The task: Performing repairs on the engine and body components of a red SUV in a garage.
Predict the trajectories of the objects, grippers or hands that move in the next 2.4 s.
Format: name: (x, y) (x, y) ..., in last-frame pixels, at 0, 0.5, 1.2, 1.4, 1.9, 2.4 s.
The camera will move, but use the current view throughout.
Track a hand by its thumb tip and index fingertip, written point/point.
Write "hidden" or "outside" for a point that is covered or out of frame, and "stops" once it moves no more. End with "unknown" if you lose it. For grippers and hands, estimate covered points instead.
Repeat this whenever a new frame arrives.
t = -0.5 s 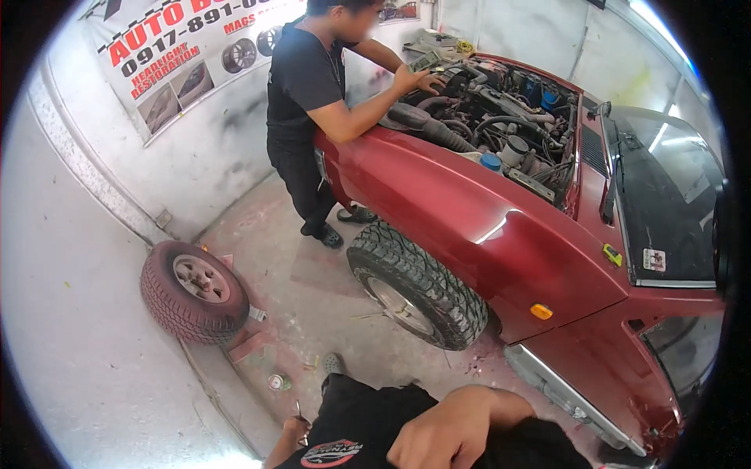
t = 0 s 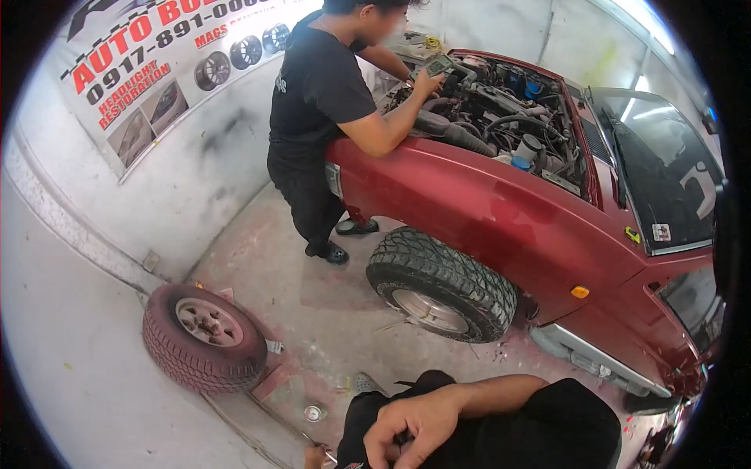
screwdriver with orange handle: (322, 453) (294, 411) (276, 383) (262, 365) (244, 355) (251, 349)
left hand: (324, 439)/(325, 439) (291, 397)/(294, 398) (284, 378)/(283, 379) (260, 356)/(259, 356) (247, 340)/(249, 343) (251, 342)/(252, 341)
right hand: outside (354, 355)/(343, 354) (526, 152)/(534, 154) (540, 157)/(546, 162) stops

